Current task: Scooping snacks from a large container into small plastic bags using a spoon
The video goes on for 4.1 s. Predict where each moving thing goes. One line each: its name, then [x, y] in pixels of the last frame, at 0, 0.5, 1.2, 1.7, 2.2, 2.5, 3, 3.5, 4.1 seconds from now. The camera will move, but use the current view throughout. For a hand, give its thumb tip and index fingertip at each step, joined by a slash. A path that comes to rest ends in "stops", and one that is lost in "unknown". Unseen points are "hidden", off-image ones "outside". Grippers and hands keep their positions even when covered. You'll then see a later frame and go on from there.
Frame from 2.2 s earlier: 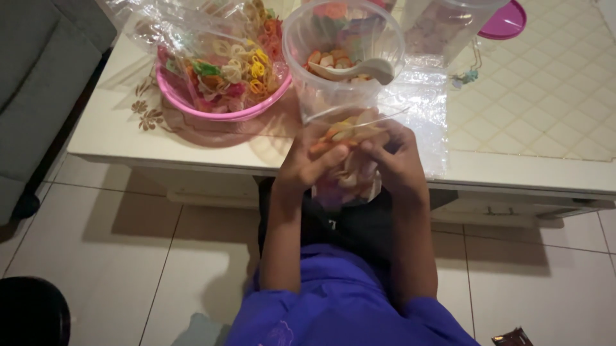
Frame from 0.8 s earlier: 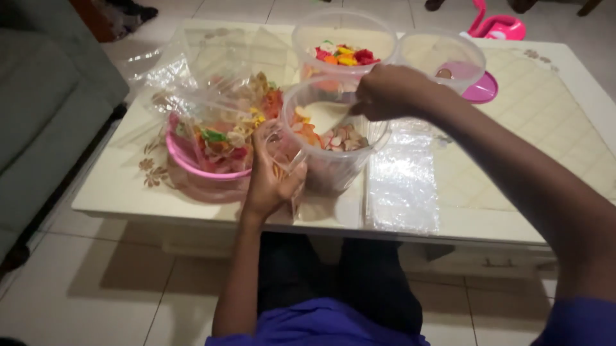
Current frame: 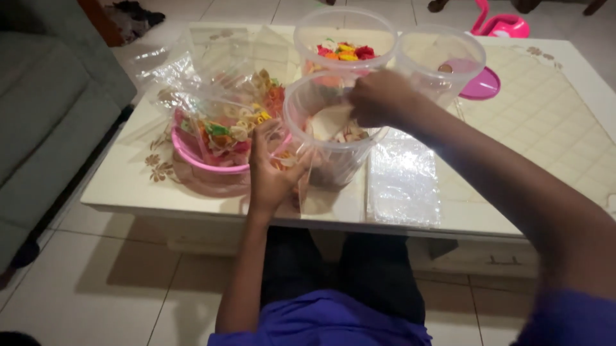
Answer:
white plastic spoon: [337, 117] [343, 97] [352, 91] [325, 117] [330, 115] [326, 107] [330, 120] [332, 90] [356, 79]
right hand: [358, 122]/[363, 114] [369, 94]/[384, 92] [380, 89]/[397, 84] [345, 111]/[355, 110] [353, 111]/[364, 107] [351, 101]/[355, 104] [346, 114]/[355, 113] [376, 82]/[357, 88] [398, 73]/[403, 77]

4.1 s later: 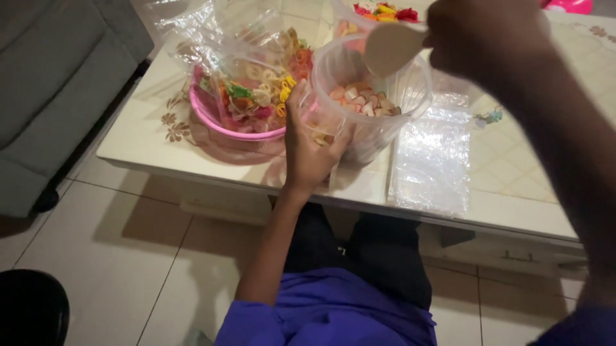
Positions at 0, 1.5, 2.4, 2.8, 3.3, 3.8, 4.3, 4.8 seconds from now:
white plastic spoon: [401, 46] [380, 68] [372, 70] [381, 59] [356, 100] [370, 73] [379, 61] [384, 58]
left hand: [353, 127]/[304, 82] [356, 132]/[308, 91] [353, 139]/[306, 95] stops
right hand: [453, 43]/[459, 48] [427, 71]/[434, 63] [411, 67]/[405, 67] [440, 62]/[422, 58] [376, 96]/[384, 97] [413, 70]/[402, 68] [416, 62]/[417, 64] [428, 68]/[410, 63]

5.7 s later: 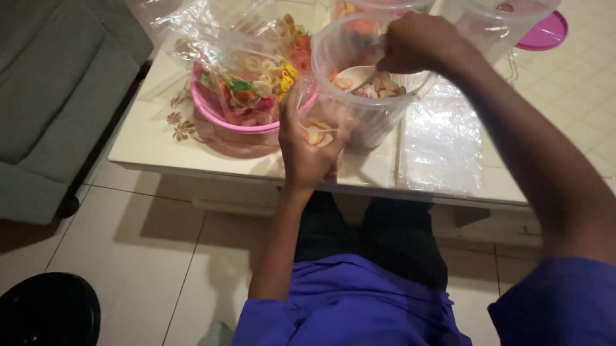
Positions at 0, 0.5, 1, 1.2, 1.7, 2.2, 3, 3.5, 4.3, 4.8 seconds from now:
clear zip bag of round crackers: [321, 134] [320, 130] [324, 130] [323, 129] [326, 126] [323, 128] [323, 126] [326, 125] [343, 142] [390, 117]
white plastic spoon: [362, 77] [385, 34] [398, 32] [400, 32] [373, 45] [361, 71] [376, 36] [373, 35] [416, 66] [416, 66]
left hand: [350, 121]/[297, 80] [345, 112]/[296, 77] [357, 124]/[297, 81] [356, 123]/[294, 81] [357, 119]/[297, 76] [351, 118]/[302, 77] [348, 115]/[302, 76] [349, 111]/[302, 74] [289, 89]/[326, 36] [390, 151]/[388, 142]
right hand: [381, 68]/[390, 57] [418, 37]/[416, 35] [436, 39]/[425, 34] [433, 40]/[431, 36] [417, 48]/[422, 48] [392, 66]/[396, 59] [407, 36]/[414, 36] [424, 37]/[415, 38] [365, 189]/[353, 137] [384, 159]/[403, 144]

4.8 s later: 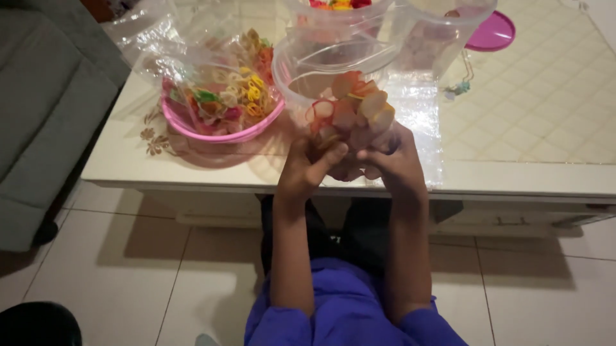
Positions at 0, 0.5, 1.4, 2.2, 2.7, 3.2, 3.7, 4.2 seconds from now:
clear zip bag of round crackers: [348, 117] [330, 125] [339, 139] [341, 109] [350, 111] [346, 123] [352, 134] [347, 129]
left hand: [350, 148]/[348, 140] [341, 145]/[337, 147] [342, 152]/[335, 167] [358, 159]/[350, 157] [347, 154]/[342, 160] [352, 155]/[343, 147] [334, 164]/[339, 145] [351, 149]/[350, 127]
right hand: [348, 157]/[365, 142] [346, 146]/[352, 141] [347, 154]/[361, 152] [355, 158]/[367, 163] [352, 154]/[366, 153] [352, 147]/[361, 146] [361, 148]/[360, 140] [363, 136]/[368, 137]

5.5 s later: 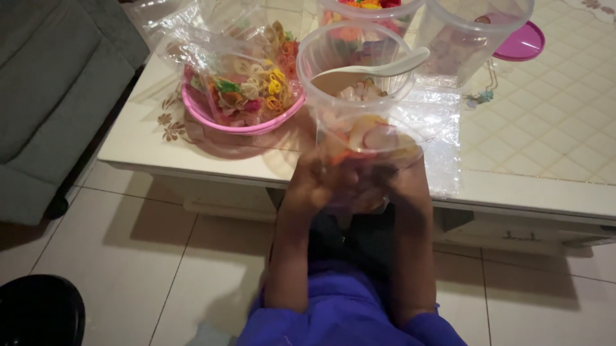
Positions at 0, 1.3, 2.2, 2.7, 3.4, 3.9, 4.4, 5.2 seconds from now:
clear zip bag of round crackers: [366, 161] [357, 164] [344, 118] [355, 117] [343, 151] [341, 154] [370, 150] [371, 120]
left hand: [357, 173]/[351, 153] [350, 177]/[338, 179] [350, 187]/[345, 171] [346, 164]/[346, 163] [332, 196]/[330, 172] [331, 181]/[326, 149] [365, 173]/[374, 145] [363, 150]/[370, 133]
right hand: [356, 170]/[360, 154] [355, 177]/[367, 178] [349, 179]/[351, 168] [365, 176]/[370, 184] [356, 186]/[367, 179] [362, 193]/[364, 176] [381, 161]/[375, 144] [365, 174]/[376, 181]

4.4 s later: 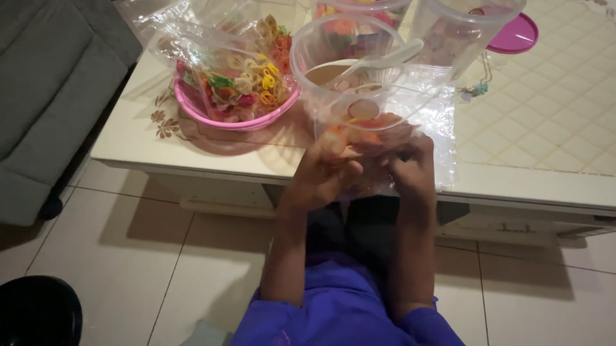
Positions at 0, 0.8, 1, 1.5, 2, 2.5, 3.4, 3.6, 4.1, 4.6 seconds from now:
clear zip bag of round crackers: [366, 146] [366, 115] [357, 122] [346, 147] [356, 150] [354, 159] [351, 150] [353, 151] [359, 153] [359, 160]
left hand: [361, 168]/[369, 141] [359, 145]/[365, 128] [347, 155]/[351, 152] [346, 159]/[342, 150] [355, 158]/[349, 153] [354, 153]/[346, 155] [355, 140]/[354, 140] [361, 140]/[358, 136] [371, 162]/[362, 140] [362, 143]/[358, 128]
right hand: [377, 157]/[371, 140] [361, 170]/[372, 176] [362, 165]/[373, 167] [358, 175]/[371, 176] [355, 173]/[360, 155] [362, 164]/[375, 167] [364, 136]/[378, 136] [399, 121]/[391, 113] [409, 122]/[412, 124] [375, 135]/[380, 133]

